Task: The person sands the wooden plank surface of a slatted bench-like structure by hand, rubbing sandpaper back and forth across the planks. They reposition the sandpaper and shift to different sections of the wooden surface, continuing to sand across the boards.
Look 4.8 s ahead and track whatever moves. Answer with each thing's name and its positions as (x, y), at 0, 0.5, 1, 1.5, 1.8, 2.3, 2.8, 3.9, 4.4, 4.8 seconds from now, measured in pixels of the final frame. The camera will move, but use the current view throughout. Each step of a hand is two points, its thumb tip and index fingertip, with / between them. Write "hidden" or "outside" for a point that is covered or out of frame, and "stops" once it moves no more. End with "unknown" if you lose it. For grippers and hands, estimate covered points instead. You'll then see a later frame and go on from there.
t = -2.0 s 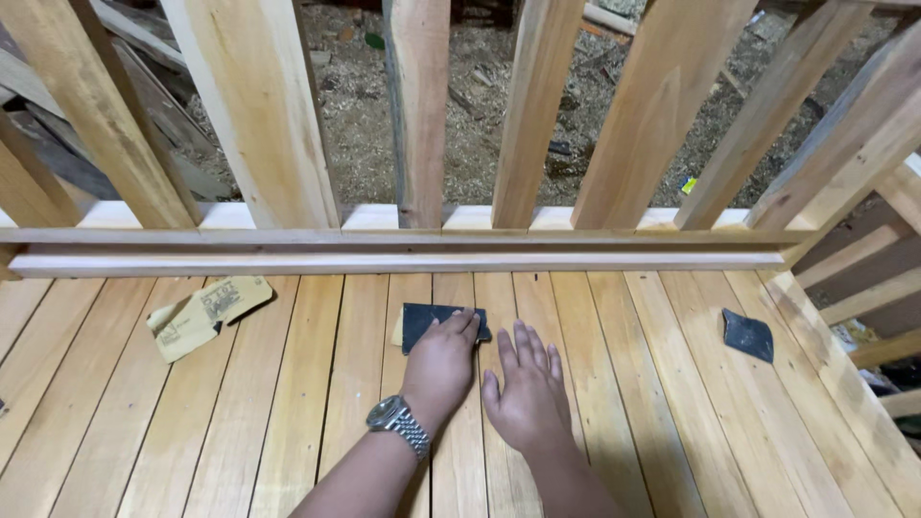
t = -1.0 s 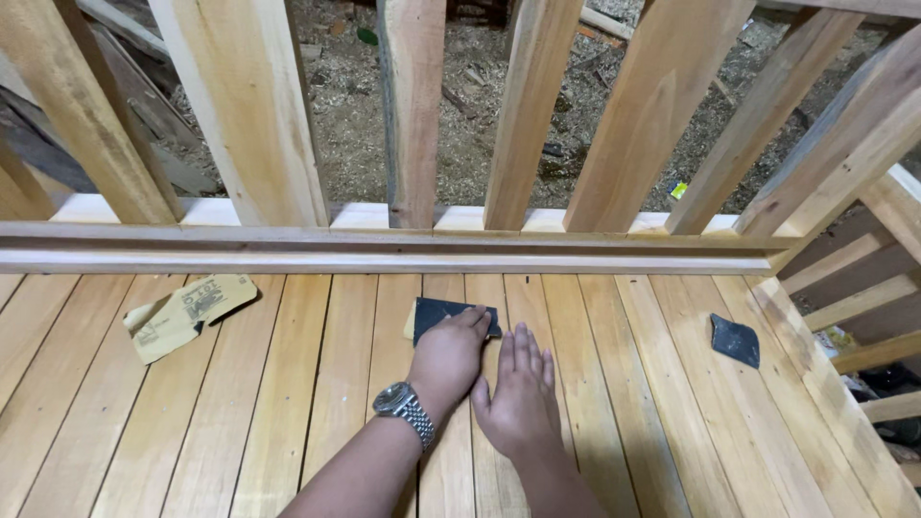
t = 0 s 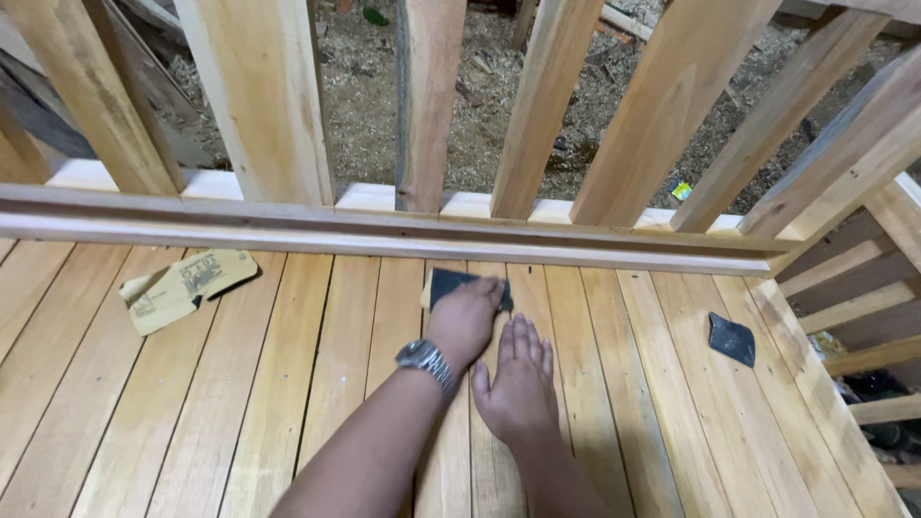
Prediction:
folded black sandpaper with tan backing: (468, 292) (467, 291) (428, 282) (400, 289) (399, 290) (393, 280) (381, 283) (363, 322) (457, 363) (502, 331)
left hand: (490, 306)/(499, 287) (490, 302)/(499, 281) (446, 294)/(461, 277) (422, 297)/(434, 278) (417, 302)/(433, 280) (412, 290)/(425, 268) (399, 292)/(414, 269) (387, 332)/(399, 305) (446, 332)/(455, 321) (412, 374)/(400, 326)
right hand: (480, 365)/(514, 323) (481, 365)/(514, 322) (481, 365)/(514, 323) (479, 363)/(512, 323) (480, 362)/(512, 321) (480, 363)/(512, 322) (480, 362)/(511, 321) (481, 360)/(513, 319) (516, 346)/(509, 322) (509, 366)/(511, 332)

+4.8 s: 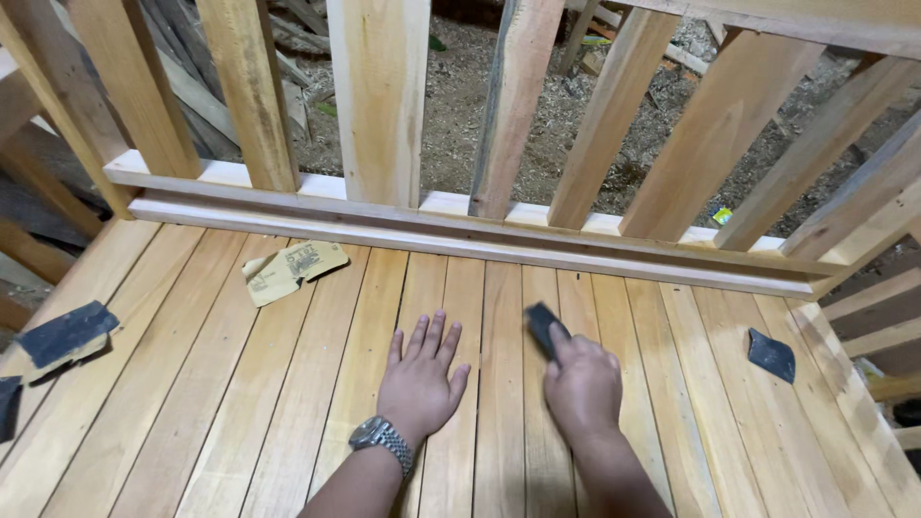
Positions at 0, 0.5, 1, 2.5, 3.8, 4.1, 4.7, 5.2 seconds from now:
folded black sandpaper with tan backing: (547, 334) (534, 374) (545, 371) (537, 315) (510, 315) (515, 347) (517, 376) (495, 385)
right hand: (552, 367)/(554, 335) (528, 421)/(516, 368) (520, 401)/(530, 352) (498, 333)/(528, 297) (473, 331)/(498, 296) (484, 369)/(503, 328) (489, 410)/(499, 362) (467, 415)/(483, 365)

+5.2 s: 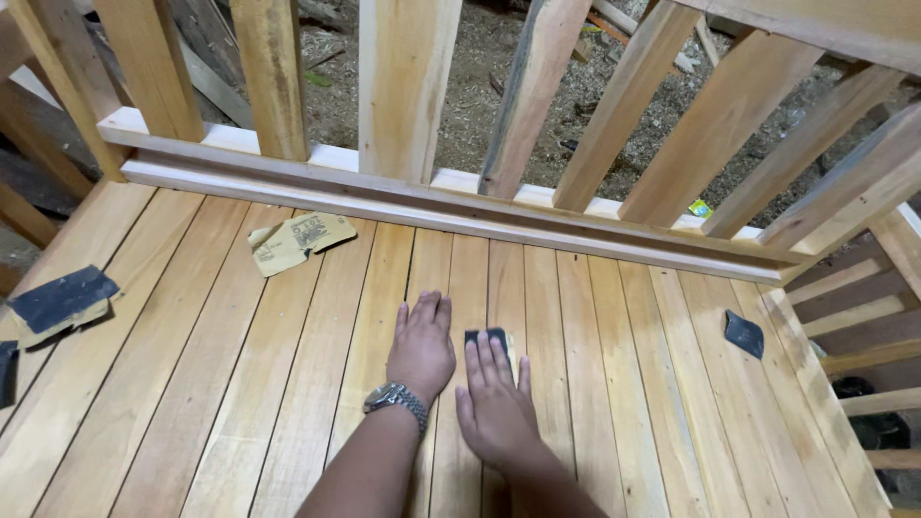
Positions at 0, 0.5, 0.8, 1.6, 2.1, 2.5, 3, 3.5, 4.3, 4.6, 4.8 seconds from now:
folded black sandpaper with tan backing: (489, 360) (485, 320) (477, 352) (490, 322) (493, 369) (490, 318) (485, 355) (485, 374) (509, 401) (510, 330) (511, 382)
left hand: (444, 334)/(443, 297) (433, 361)/(426, 319) (435, 364)/(428, 321) (438, 361)/(431, 320) (437, 367)/(430, 323) (434, 366)/(428, 323) (433, 367)/(425, 323) (436, 367)/(427, 322) (459, 406)/(464, 354) (454, 386)/(463, 341) (454, 385)/(452, 336)
right hand: (462, 387)/(477, 340) (450, 350)/(467, 307) (451, 384)/(462, 335) (459, 342)/(475, 301) (453, 375)/(479, 333) (452, 317)/(479, 280) (446, 366)/(468, 321) (453, 382)/(469, 334) (468, 416)/(492, 371) (471, 337)/(493, 301) (473, 395)/(495, 351)

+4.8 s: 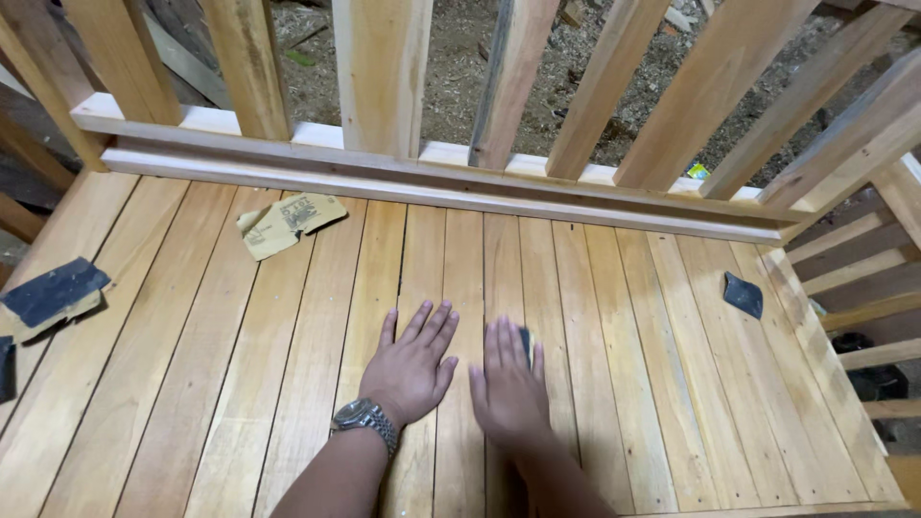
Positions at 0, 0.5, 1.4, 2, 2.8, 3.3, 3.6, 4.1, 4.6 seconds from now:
folded black sandpaper with tan backing: (512, 354) (518, 308) (481, 380) (465, 342) (452, 344) (448, 349) (450, 310) (442, 295) (436, 304)
left hand: (455, 359)/(451, 312) (450, 353)/(450, 311) (439, 344)/(433, 303) (440, 326)/(430, 297) (480, 370)/(453, 320) (473, 376)/(451, 323) (477, 332)/(451, 284) (476, 317)/(445, 271) (468, 330)/(437, 278)
right hand: (475, 369)/(496, 325) (482, 313)/(503, 276) (444, 413)/(461, 359) (434, 363)/(447, 316) (491, 352)/(514, 308) stops

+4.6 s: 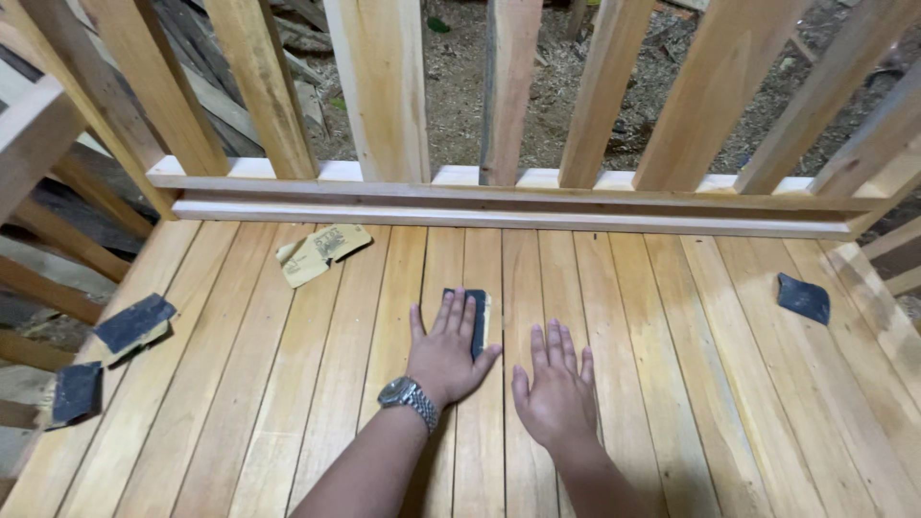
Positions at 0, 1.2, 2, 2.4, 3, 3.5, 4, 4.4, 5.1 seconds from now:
folded black sandpaper with tan backing: (466, 322) (468, 312) (466, 382) (469, 342) (479, 402) (521, 412) (527, 433) (534, 369) (545, 373)
left hand: (499, 348)/(467, 297) (509, 356)/(465, 301) (503, 446)/(463, 371) (509, 401)/(467, 337) (465, 413)/(466, 398) (483, 413)/(477, 399) (490, 422)/(468, 372) (481, 411)/(466, 364) (501, 430)/(499, 389)
right hand: (520, 369)/(541, 327) (518, 366)/(540, 325) (518, 359)/(539, 319) (542, 342)/(556, 307) (554, 407)/(565, 374) (495, 443)/(513, 392) (495, 458)/(483, 398) (509, 375)/(518, 329) (507, 422)/(514, 347)

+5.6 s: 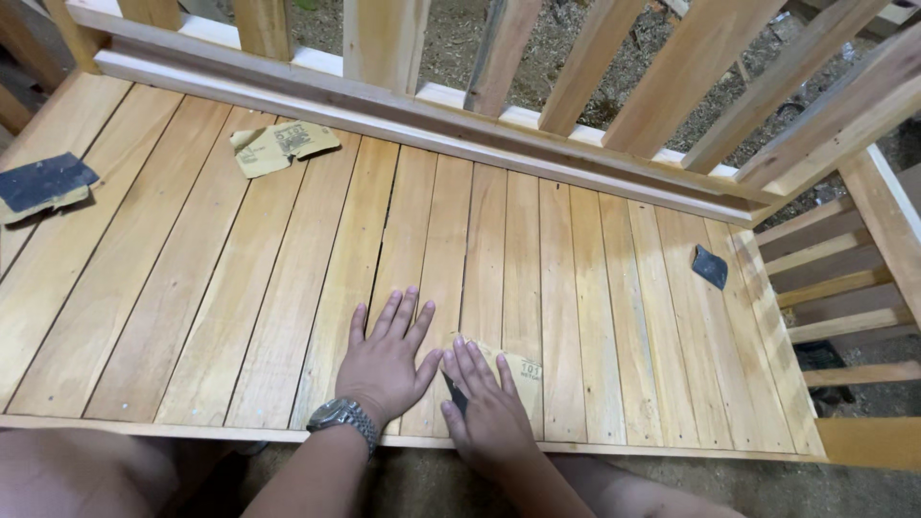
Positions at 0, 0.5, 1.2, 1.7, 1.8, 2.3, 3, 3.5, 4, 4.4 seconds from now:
folded black sandpaper with tan backing: (492, 388) (506, 323) (503, 375) (506, 326) (505, 364) (518, 326) (532, 385) (553, 327) (570, 355) (512, 355)
left hand: (439, 351)/(428, 300) (435, 345)/(430, 295) (433, 350)/(427, 296) (452, 335)/(423, 283) (448, 338)/(423, 289) (452, 341)/(434, 289) (450, 343)/(432, 289) (448, 341)/(430, 288) (448, 340)/(430, 288) (460, 358)/(462, 307)
right hand: (446, 403)/(448, 353) (464, 322)/(471, 283) (465, 381)/(467, 333) (467, 332)/(467, 289) (465, 368)/(464, 321) (474, 329)/(482, 289) (499, 375)/(514, 331) (518, 320)/(529, 281) (541, 341)/(546, 308) (471, 351)/(484, 308)

